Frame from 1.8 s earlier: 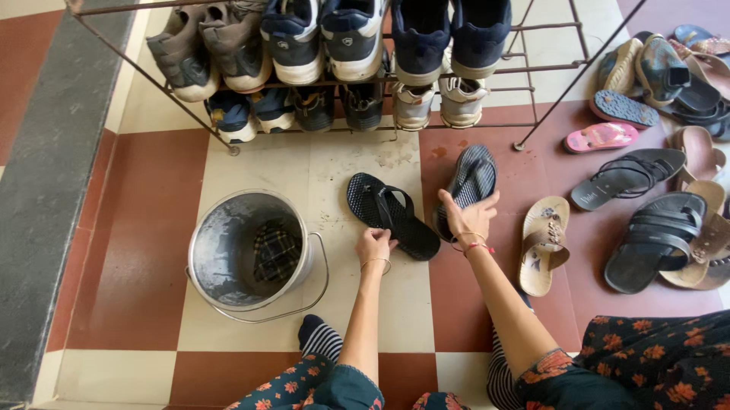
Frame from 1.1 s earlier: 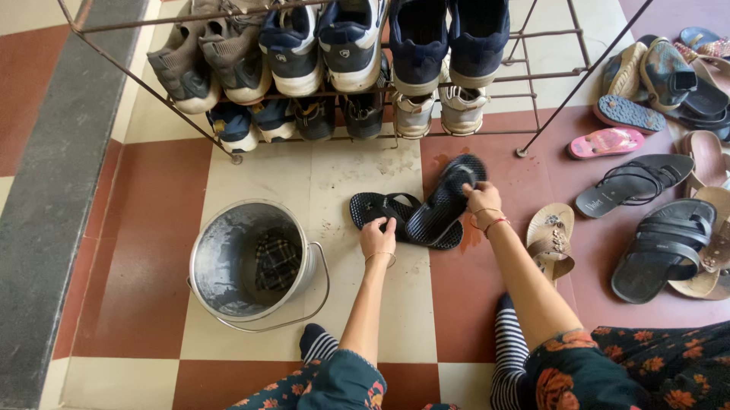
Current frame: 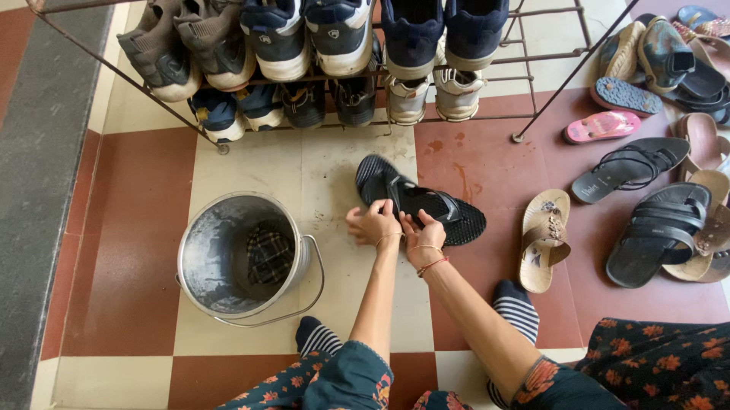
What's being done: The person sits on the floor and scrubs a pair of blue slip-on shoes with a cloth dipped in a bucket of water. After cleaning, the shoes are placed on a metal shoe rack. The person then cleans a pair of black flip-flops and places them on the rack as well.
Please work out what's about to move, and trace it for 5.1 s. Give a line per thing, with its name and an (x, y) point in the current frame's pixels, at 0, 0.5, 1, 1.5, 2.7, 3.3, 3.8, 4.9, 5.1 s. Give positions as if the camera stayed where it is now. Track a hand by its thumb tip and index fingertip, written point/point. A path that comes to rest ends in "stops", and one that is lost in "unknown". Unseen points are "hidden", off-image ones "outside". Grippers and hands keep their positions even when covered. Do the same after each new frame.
black dotted flip-flop: (386, 191) (382, 197) (386, 193) (485, 151) (500, 62) stops
black dotted flip-flop: (437, 212) (411, 207) (409, 219) (477, 173) (517, 47) (524, 52) stops
left hand: (389, 202)/(384, 206) (390, 203)/(376, 197) (388, 211)/(377, 201) (447, 200)/(448, 170) (496, 131)/(498, 84) (523, 150)/(521, 125) (599, 235)/(612, 218) (579, 191)/(609, 157) (587, 188)/(613, 154)
right hand: (420, 215)/(416, 217) (437, 192)/(448, 188) (424, 213)/(428, 222) (487, 209)/(486, 216) (525, 60)/(527, 63) (518, 122)/(525, 106) (688, 228)/(687, 227) (688, 117)/(698, 82) (671, 129)/(683, 96)

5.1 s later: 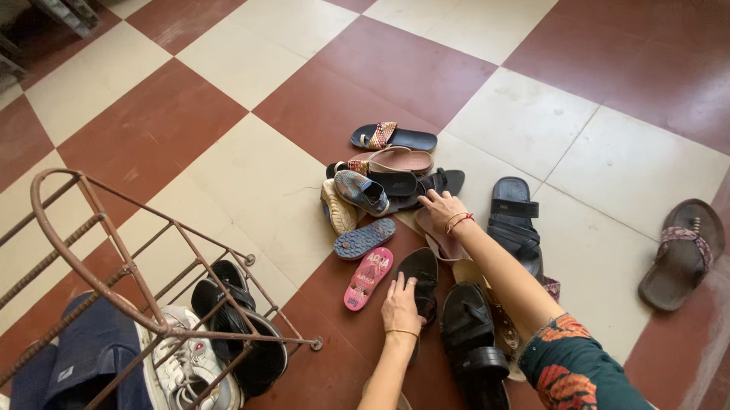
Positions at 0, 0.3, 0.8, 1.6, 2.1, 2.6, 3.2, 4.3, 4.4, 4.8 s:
black thin-strapped sandal: (417, 294) (422, 306) outside outside outside outside outside outside stops
black thin-strapped sandal: (428, 189) (464, 183) (390, 357) outside outside outside outside outside outside outside
left hand: (422, 322)/(414, 281) (407, 287)/(413, 274) outside outside outside outside outside outside outside outside
right hand: (436, 222)/(420, 195) (441, 208)/(455, 185) (428, 358)/(401, 343) outside/(356, 393) outside outside outside outside outside outside

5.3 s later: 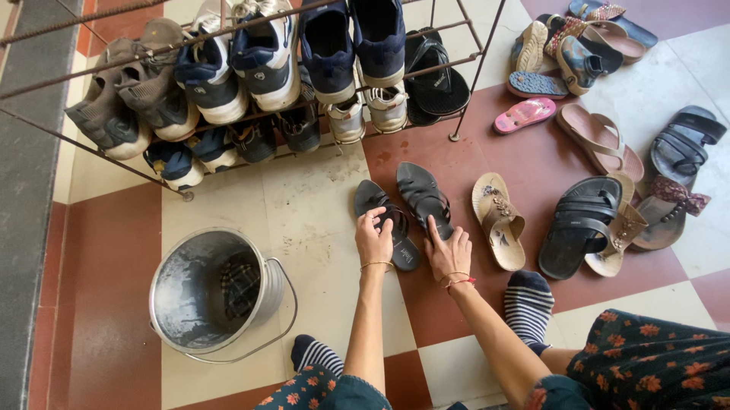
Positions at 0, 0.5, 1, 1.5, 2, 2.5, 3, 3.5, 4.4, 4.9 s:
black thin-strapped sandal: (424, 200) (435, 205) (442, 183) (428, 199) (447, 200) stops
dark checked cloth: (241, 288) (241, 288) (241, 288) (241, 288) (241, 288) (256, 281) (222, 271) (228, 257) (204, 272) (230, 278)
left hand: (390, 219)/(384, 209) (388, 218)/(383, 208) (390, 219)/(384, 209) (329, 225)/(322, 213) (227, 283)/(212, 270) (272, 286)/(261, 272) (195, 256)/(211, 264) (229, 250)/(221, 251) (194, 254)/(180, 254) (211, 247)/(229, 265)
right hand: (426, 239)/(431, 213) (462, 216)/(435, 221) (457, 207)/(448, 199) (401, 223)/(416, 197) (259, 277)/(252, 263) (268, 278)/(257, 262) (219, 244)/(235, 245) (224, 228)/(216, 244) (217, 278)/(222, 273) (246, 295)/(243, 288)

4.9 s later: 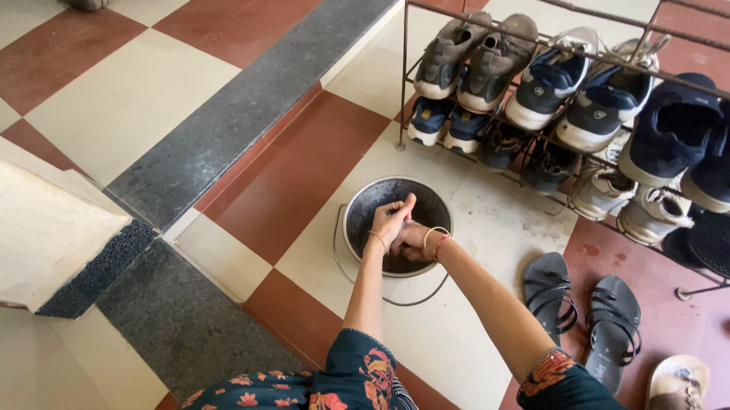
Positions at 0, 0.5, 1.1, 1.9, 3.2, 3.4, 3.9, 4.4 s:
black thin-strapped sandal: (547, 300) (547, 300) (547, 300) (547, 300) (555, 293) (562, 284) stops
dark checked cloth: (401, 230) (405, 230) (406, 231) (401, 232) (569, 318) (582, 292) (565, 324) (573, 332)
left hand: (409, 198)/(405, 220) (393, 196)/(399, 204) (393, 201)/(393, 208) (394, 206)/(400, 215) (550, 275)/(564, 274) (560, 272)/(567, 269) (564, 267)/(552, 254) (570, 268)/(552, 251)
right hand: (395, 251)/(398, 244) (399, 237)/(405, 235) (395, 232)/(403, 237) (396, 243)/(403, 241) (556, 321)/(566, 301) (569, 298)/(572, 277) (574, 341)/(559, 316) (574, 348)/(565, 325)

